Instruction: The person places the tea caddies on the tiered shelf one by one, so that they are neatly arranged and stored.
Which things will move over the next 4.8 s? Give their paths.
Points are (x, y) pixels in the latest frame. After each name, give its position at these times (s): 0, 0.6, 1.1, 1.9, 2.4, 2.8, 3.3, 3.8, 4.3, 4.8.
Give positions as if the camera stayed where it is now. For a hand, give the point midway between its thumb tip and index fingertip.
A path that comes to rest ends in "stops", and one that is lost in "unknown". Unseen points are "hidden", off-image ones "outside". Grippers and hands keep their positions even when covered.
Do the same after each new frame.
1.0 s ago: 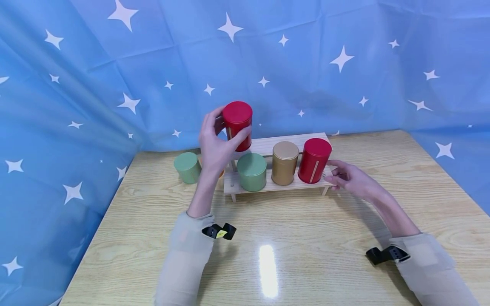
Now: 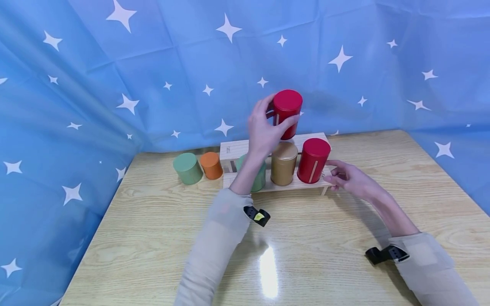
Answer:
tall red tea caddy: (287, 114) (304, 116) (308, 121) stops
left hand: (295, 104) (312, 105) (316, 110) (321, 113) (320, 112) (313, 106) (300, 112) (271, 122) (245, 132) (222, 144)

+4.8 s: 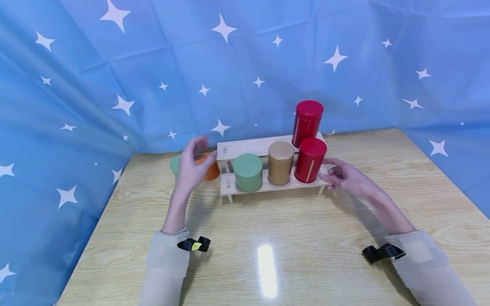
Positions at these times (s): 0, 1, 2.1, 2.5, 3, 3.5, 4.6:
green tea caddy: (178, 167) (178, 167) (184, 169) (181, 165) (178, 155) (187, 148) (216, 135)
left hand: (218, 144) (189, 157) (189, 164) (185, 159) (182, 150) (191, 143) (219, 127)

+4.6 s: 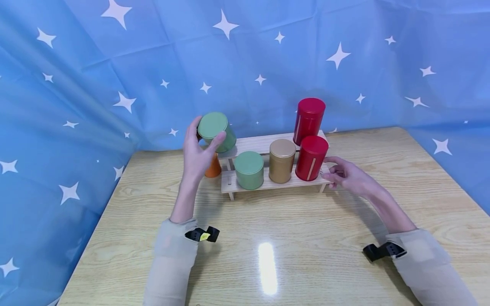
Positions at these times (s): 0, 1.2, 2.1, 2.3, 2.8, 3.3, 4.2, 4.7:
green tea caddy: (217, 133) (258, 128) (274, 129) stops
left hand: (220, 124) (264, 116) (281, 118) (283, 118) (283, 118) (272, 118) (233, 129) (218, 137)

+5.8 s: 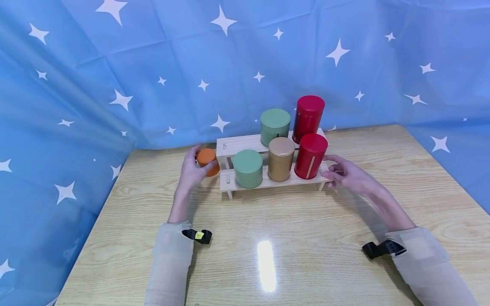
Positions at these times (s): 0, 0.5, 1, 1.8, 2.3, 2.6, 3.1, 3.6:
small orange tea caddy: (208, 162) (207, 161) (207, 161) (197, 145) (206, 139) (217, 141) (223, 138) (238, 134)
left hand: (213, 154) (214, 157) (214, 157) (205, 142) (214, 136) (223, 137) (232, 133) (246, 127)

